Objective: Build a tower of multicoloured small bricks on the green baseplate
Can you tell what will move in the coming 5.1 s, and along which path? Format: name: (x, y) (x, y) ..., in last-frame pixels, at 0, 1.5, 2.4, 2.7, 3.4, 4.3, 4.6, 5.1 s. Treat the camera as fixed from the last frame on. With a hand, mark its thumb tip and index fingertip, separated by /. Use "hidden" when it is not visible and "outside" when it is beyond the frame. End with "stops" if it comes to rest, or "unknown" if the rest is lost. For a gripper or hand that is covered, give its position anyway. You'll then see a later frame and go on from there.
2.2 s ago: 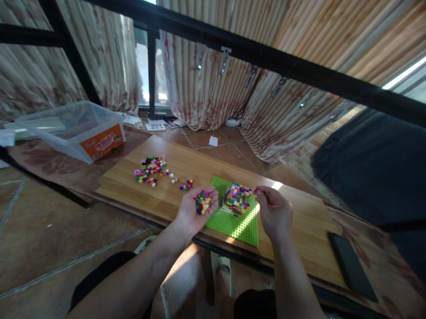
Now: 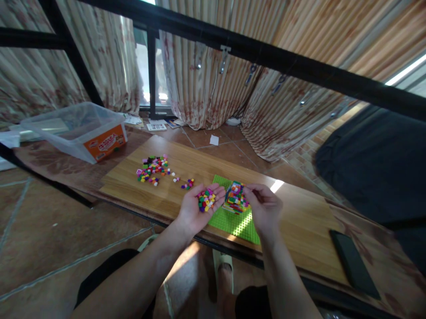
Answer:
small pale yellow brick: hidden (224, 196) (253, 193) (250, 192) hidden hidden hidden hidden
left hand: (205, 186)/(215, 185) (214, 195)/(219, 197) (213, 195)/(218, 199) (213, 195)/(218, 199) (213, 195)/(218, 199) (214, 196)/(219, 200) (214, 195)/(219, 200) (208, 187)/(216, 186)
right hand: (247, 190)/(247, 189) (226, 199)/(223, 198) (257, 196)/(253, 194) (251, 196)/(248, 195) (253, 191)/(252, 189) (249, 190)/(249, 189) (250, 191)/(249, 191) (234, 198)/(231, 195)

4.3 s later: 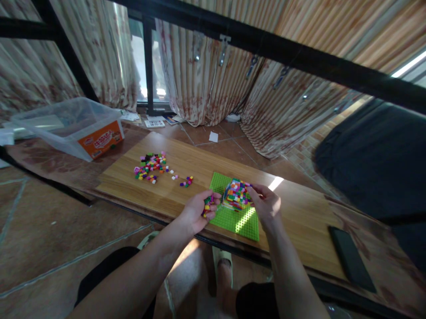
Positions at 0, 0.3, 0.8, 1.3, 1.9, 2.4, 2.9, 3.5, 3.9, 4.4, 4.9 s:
handful of multicoloured small bricks: (209, 205) (209, 205) (207, 198) stops
small pinkish brick: hidden hidden hidden (211, 201) (241, 186) (256, 192) (252, 191) (251, 193) hidden hidden hidden
left hand: (213, 193)/(218, 197) (213, 193)/(218, 197) (207, 184)/(215, 183) (206, 183)/(216, 180) (205, 182)/(214, 181) (205, 185)/(212, 186) (206, 185)/(214, 185) stops
right hand: (248, 187)/(249, 186) (250, 188)/(248, 188) (233, 195)/(230, 193) (214, 205)/(211, 200) (244, 191)/(239, 189) (259, 193)/(257, 191) (253, 193)/(251, 192) (251, 192)/(253, 192) (249, 189)/(248, 183) (248, 188)/(246, 183) (257, 183)/(253, 182)

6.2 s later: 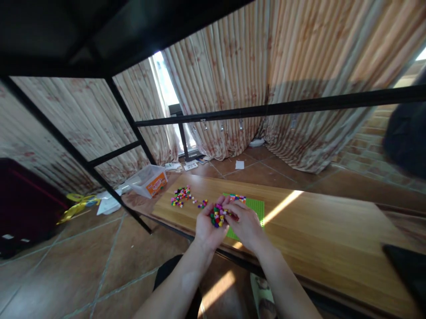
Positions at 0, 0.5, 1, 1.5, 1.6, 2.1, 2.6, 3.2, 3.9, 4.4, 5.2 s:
handful of multicoloured small bricks: (218, 215) (222, 208) (216, 211) (221, 211) (222, 212) (223, 213) (223, 213) (224, 211) (215, 208) (213, 203) (213, 205)
left hand: (216, 204)/(222, 196) (221, 199)/(223, 196) (218, 204)/(220, 204) (223, 202)/(226, 203) (224, 203)/(227, 203) (224, 204)/(228, 203) (224, 204)/(228, 203) (224, 203)/(229, 202) (214, 199)/(218, 195) (210, 194)/(217, 189) (210, 195)/(216, 191)
right hand: (226, 214)/(220, 212) (238, 207)/(236, 207) (235, 202)/(233, 200) (232, 203)/(230, 201) (232, 203)/(230, 201) (235, 200)/(234, 200) (234, 200)/(234, 200) (233, 200)/(233, 201) (234, 196)/(234, 196) (214, 212)/(212, 209) (213, 213)/(210, 213)

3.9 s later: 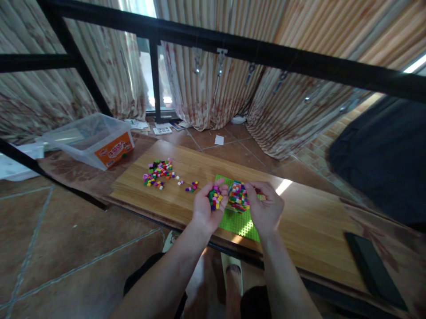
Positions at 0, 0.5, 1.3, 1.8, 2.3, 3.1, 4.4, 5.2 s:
handful of multicoloured small bricks: (215, 198) (215, 192) (214, 193) (212, 192) (211, 195) (221, 204) stops
small yellow brick: hidden hidden hidden (214, 208) (247, 189) (238, 191) hidden hidden
left hand: (214, 185)/(221, 181) (212, 179)/(223, 173) (210, 180)/(220, 175) (208, 179)/(217, 176) (206, 182)/(215, 179) (222, 191)/(229, 190) stops
right hand: (248, 186)/(245, 186) (220, 205)/(217, 201) (219, 208)/(215, 208) (215, 213)/(210, 208) (249, 192)/(244, 190) (240, 192)/(238, 191) (242, 188)/(243, 182) (238, 187)/(241, 183)

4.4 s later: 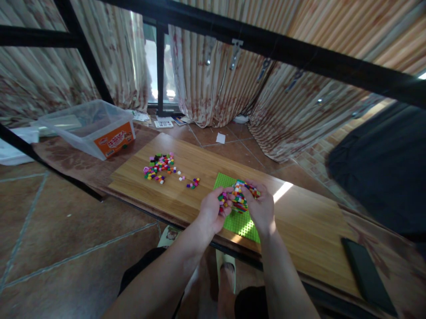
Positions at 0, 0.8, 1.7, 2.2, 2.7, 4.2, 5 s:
handful of multicoloured small bricks: (224, 202) (223, 202) (222, 193) (224, 200) (229, 204) (224, 200) (224, 199)
small yellow brick: hidden hidden (232, 191) (241, 188) (238, 190) (242, 191) hidden
left hand: (224, 190)/(232, 189) (224, 189)/(232, 189) (219, 178)/(231, 172) (228, 187)/(234, 188) (241, 188)/(236, 197) (228, 187)/(232, 190) (228, 187)/(233, 191)
right hand: (245, 187)/(245, 182) (241, 186)/(244, 182) (234, 196)/(231, 188) (244, 192)/(241, 187) (241, 195)/(238, 188) (246, 193)/(245, 190) (248, 191)/(246, 188)

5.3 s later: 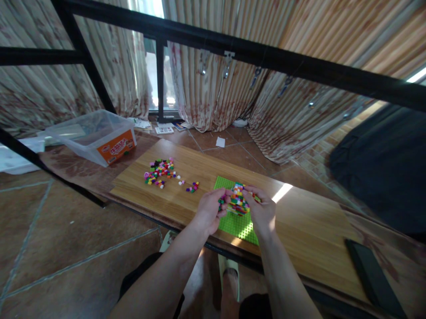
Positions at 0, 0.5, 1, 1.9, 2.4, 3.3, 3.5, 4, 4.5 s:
small dark brick: hidden hidden hidden (227, 201) (256, 191) (244, 192) hidden hidden hidden
left hand: (227, 190)/(231, 194) (228, 191)/(231, 194) (225, 189)/(230, 192) (220, 183)/(231, 182) (221, 189)/(225, 186) (223, 191)/(226, 189) stops
right hand: (245, 191)/(245, 189) (244, 190)/(244, 189) (248, 189)/(248, 187) (230, 201)/(227, 196) (255, 194)/(255, 192) (247, 196)/(242, 192) (250, 195)/(246, 191) (248, 192)/(253, 185) (244, 191)/(249, 185)

